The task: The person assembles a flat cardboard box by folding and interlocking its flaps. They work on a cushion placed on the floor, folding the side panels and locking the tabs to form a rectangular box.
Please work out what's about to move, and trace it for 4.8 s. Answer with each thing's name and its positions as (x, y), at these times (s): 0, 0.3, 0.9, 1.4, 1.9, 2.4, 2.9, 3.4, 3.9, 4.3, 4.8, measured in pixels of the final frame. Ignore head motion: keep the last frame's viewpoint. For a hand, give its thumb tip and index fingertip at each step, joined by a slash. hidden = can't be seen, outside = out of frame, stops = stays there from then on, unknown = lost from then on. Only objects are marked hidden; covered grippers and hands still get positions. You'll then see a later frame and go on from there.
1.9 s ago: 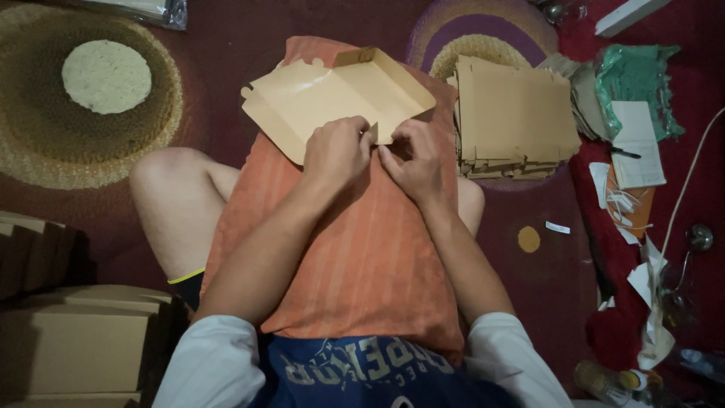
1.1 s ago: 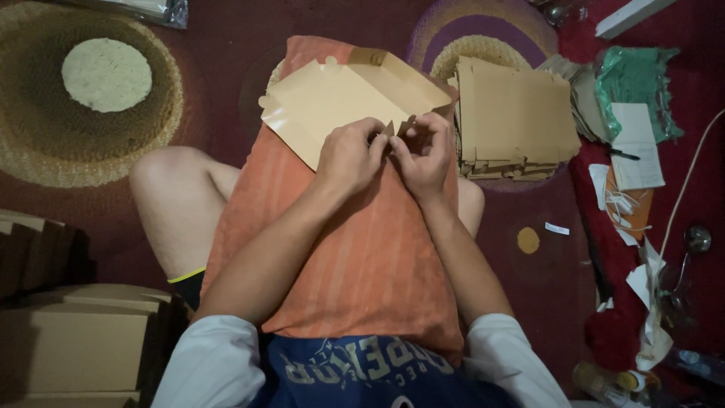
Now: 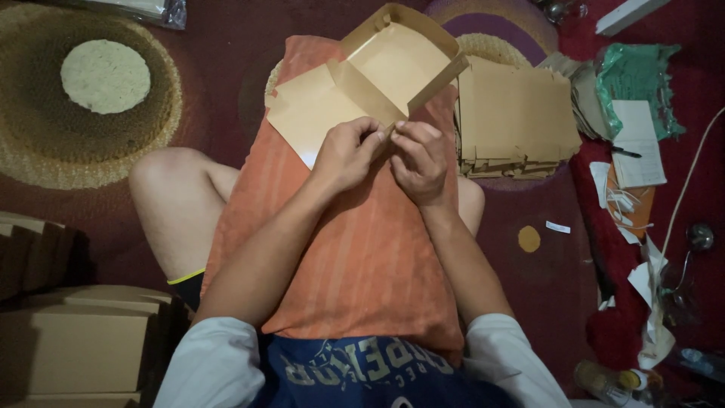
tan cardboard box with hinged lid: (365, 88) (362, 87) (364, 88) (364, 87) (362, 87) (360, 85) (363, 88) (363, 89) (363, 90) (376, 90) (391, 94)
left hand: (383, 136)/(387, 136) (382, 136)/(385, 137) (383, 135)/(388, 132) (384, 134)/(388, 131) (383, 136)/(388, 133) (380, 134)/(387, 130) (385, 138)/(393, 137) (386, 140)/(393, 136) (385, 148)/(389, 147) (406, 166)/(410, 143) (391, 150)/(361, 128)
right hand: (395, 142)/(390, 134) (395, 141)/(390, 136) (391, 141)/(385, 136) (391, 140)/(388, 135) (386, 141)/(386, 135) (382, 150)/(385, 137) (401, 138)/(408, 132) (395, 140)/(407, 132) (395, 134)/(401, 139) (408, 132)/(406, 138) (444, 114)/(429, 100)

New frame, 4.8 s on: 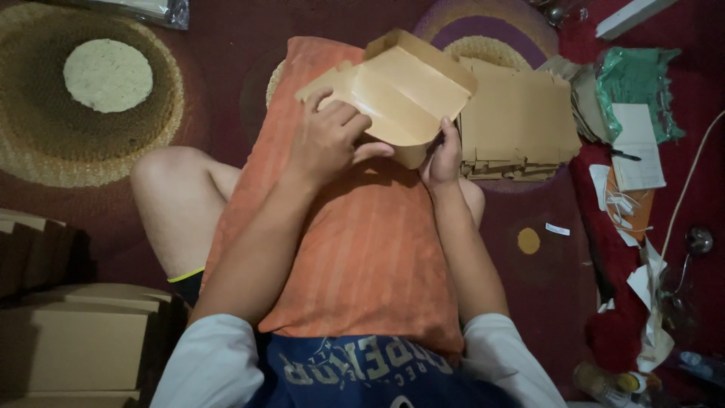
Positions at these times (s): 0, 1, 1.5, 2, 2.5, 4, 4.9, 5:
tan cardboard box with hinged lid: (393, 95) (402, 99) (380, 74) (402, 79) (360, 80) (318, 94) stops
left hand: (392, 151)/(363, 129) (324, 79)/(322, 83) (322, 118)/(322, 85) (361, 140)/(373, 126) (381, 151)/(371, 148) (379, 150)/(376, 156) (385, 152)/(388, 150) (383, 153)/(389, 148)
right hand: (445, 116)/(430, 102) (464, 119)/(435, 104) (457, 120)/(458, 105) (385, 148)/(396, 136) (417, 135)/(420, 138) (384, 154)/(395, 156) (386, 148)/(392, 150) (387, 148)/(392, 149)

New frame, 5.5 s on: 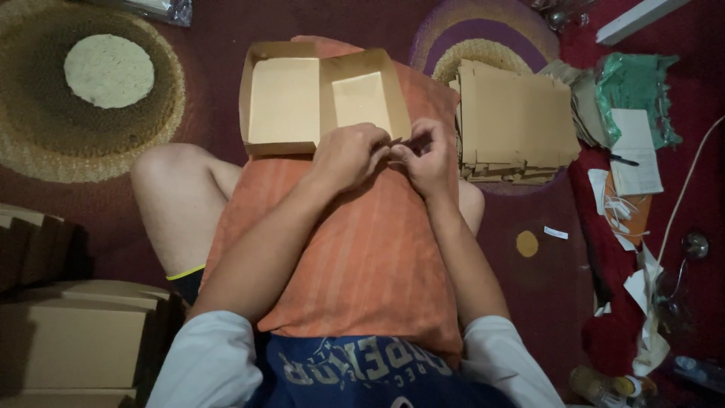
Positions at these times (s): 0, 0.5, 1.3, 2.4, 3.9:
tan cardboard box with hinged lid: (323, 99) (316, 99) (323, 92) (357, 86) (389, 67)
left hand: (388, 150)/(386, 149) (388, 151)/(383, 147) (383, 147)/(379, 139) (379, 143)/(369, 136) (383, 123)/(384, 104)
right hand: (397, 140)/(419, 133) (395, 143)/(404, 131) (401, 137)/(405, 132) (381, 146)/(381, 132) (386, 126)/(384, 121)

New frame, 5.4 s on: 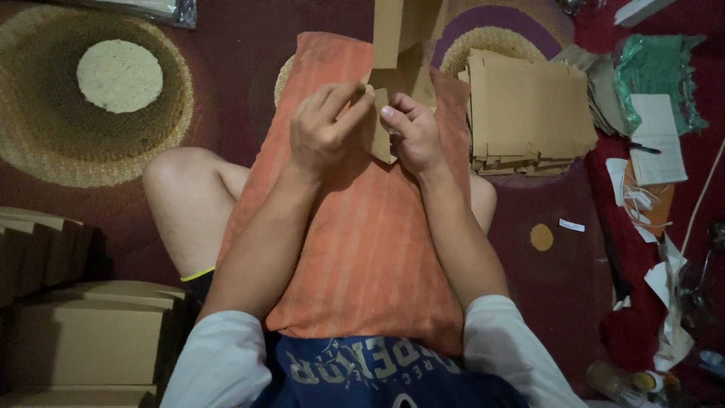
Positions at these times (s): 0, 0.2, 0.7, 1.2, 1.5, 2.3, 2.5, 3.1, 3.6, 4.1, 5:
tan cardboard box with hinged lid: (400, 70) (402, 73) (404, 78) (407, 78) (413, 85) (415, 71) (414, 68) (412, 75) stops
left hand: (363, 108)/(375, 100) (369, 119)/(381, 104) (365, 103)/(376, 103) (369, 109)/(378, 111) (371, 122)/(382, 110) (363, 102)/(365, 81) (366, 105)/(369, 88) (367, 106)/(371, 95) (367, 107)/(373, 95) (366, 106)/(368, 94) (368, 103)/(364, 87)
right hand: (383, 108)/(385, 111) (383, 105)/(384, 112) (380, 105)/(379, 106) (377, 104)/(379, 106) (378, 105)/(379, 106) (375, 110)/(380, 113) (370, 113)/(378, 123) (372, 111)/(379, 111) (362, 117)/(378, 119) (364, 114)/(378, 105) (368, 113)/(375, 107)

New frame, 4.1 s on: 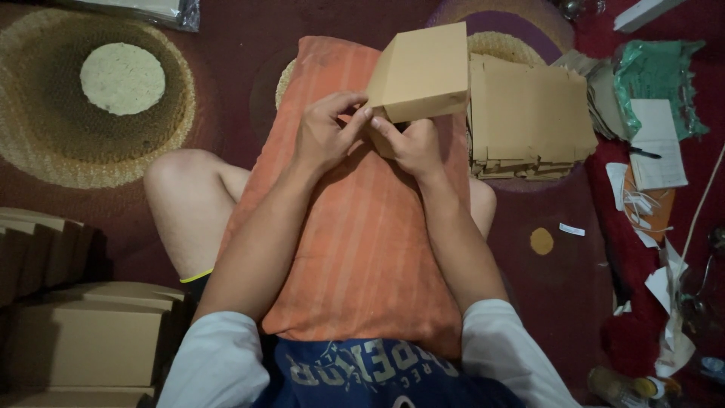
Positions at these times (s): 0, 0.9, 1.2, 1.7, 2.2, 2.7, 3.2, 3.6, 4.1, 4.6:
tan cardboard box with hinged lid: (415, 84) (411, 86) (412, 86) (412, 85) (390, 74) (378, 73) (344, 74) (341, 72) (368, 72) (375, 79)
left hand: (367, 110)/(370, 99) (369, 108)/(365, 91) (368, 108)/(366, 93) (369, 109)/(365, 93) (391, 139)/(376, 82) (376, 117)/(358, 71) (309, 75)/(296, 57) (299, 74)/(292, 66) (343, 94)/(325, 55) (350, 104)/(343, 63)
right hand: (365, 118)/(379, 109) (370, 118)/(376, 112) (366, 120)/(377, 114) (371, 120)/(378, 110) (365, 143)/(365, 150) (363, 149)/(361, 141) (386, 113)/(418, 68) (402, 98)/(425, 69) (410, 102)/(423, 67) (408, 105)/(424, 65)

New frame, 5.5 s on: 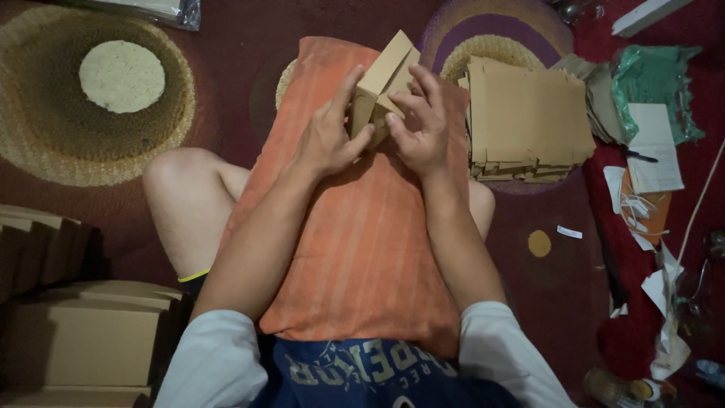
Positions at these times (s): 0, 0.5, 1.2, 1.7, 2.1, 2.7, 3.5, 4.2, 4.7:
tan cardboard box with hinged lid: (383, 90) (384, 88) (386, 87) (388, 85) (385, 85) (390, 61) (387, 61) stops
left hand: (370, 127)/(361, 69) (374, 128)/(367, 78) (381, 133)/(371, 81) (387, 132)/(374, 87) (388, 131)/(367, 88) (348, 116)/(359, 70) (395, 137)/(399, 106) (395, 136)/(393, 105) (388, 134)/(391, 105)
right hand: (391, 113)/(390, 96) (390, 111)/(391, 96) (386, 110)/(387, 95) (392, 135)/(406, 71) (382, 150)/(391, 74) (423, 94)/(421, 68) (399, 102)/(417, 68) (396, 102)/(413, 66) (397, 103)/(410, 66)

